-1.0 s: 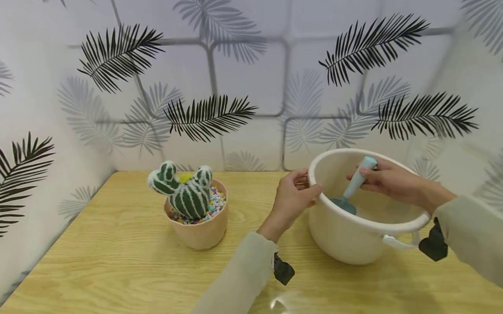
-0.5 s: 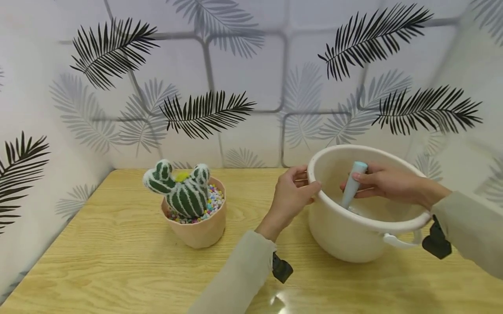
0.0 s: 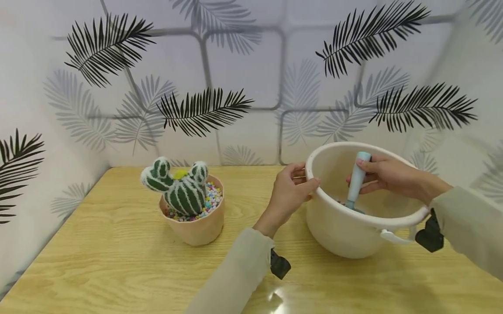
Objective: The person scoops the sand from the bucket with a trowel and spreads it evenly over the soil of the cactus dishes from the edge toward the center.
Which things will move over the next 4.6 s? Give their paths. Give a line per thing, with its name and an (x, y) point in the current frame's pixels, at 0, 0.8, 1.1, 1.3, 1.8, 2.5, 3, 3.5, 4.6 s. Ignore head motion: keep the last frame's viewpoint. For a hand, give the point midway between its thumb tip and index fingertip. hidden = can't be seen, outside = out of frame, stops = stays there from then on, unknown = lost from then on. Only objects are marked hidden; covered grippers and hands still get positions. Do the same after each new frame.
light blue trowel: (355, 186) (361, 180) (363, 175) (362, 171) (367, 161) (374, 153) (378, 151) (382, 152) (363, 163)
left hand: (312, 171) (312, 171) (312, 171) (311, 171) (311, 171) (310, 171) (301, 170) (281, 175) (239, 189)
right hand: (347, 164) (367, 147) (372, 144) (376, 141) (390, 136) (403, 132) (407, 131) (414, 132) (400, 148)

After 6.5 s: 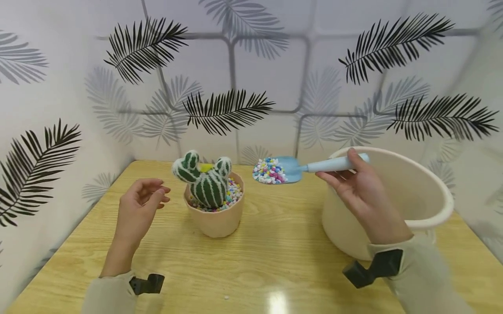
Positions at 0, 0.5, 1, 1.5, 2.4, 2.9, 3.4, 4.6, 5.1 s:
light blue trowel: (307, 168) (289, 170) (275, 179) (269, 189) (270, 193) (270, 192) stops
left hand: (173, 183) (169, 178) (180, 179) (197, 188) (202, 192) (204, 194) (208, 195) (206, 196) (202, 194)
right hand: (344, 150) (326, 153) (310, 161) (301, 171) (300, 175) (295, 177) (293, 178) stops

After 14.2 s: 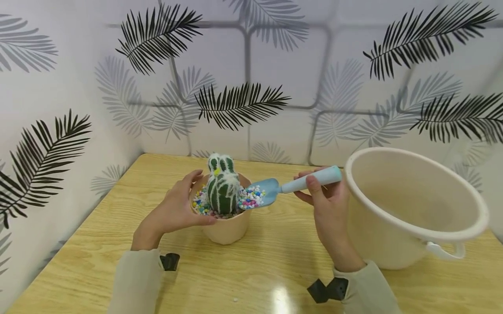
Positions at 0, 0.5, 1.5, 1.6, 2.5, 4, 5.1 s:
light blue trowel: (284, 188) (286, 188) (286, 189) (286, 188) (284, 192) (289, 190) (295, 188)

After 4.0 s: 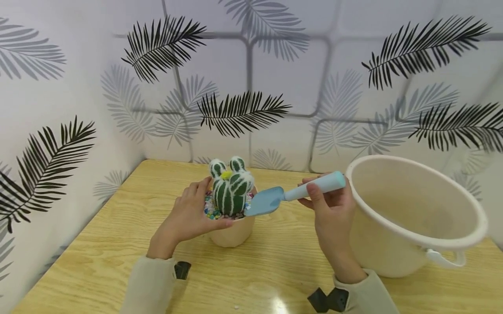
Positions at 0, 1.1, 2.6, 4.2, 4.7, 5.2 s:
light blue trowel: (290, 195) (296, 194) (374, 182) (434, 196) (424, 203) hidden
left hand: (225, 195) (219, 194) (216, 193) stops
right hand: (308, 179) (316, 180) (408, 170) (459, 171) (427, 176) unknown

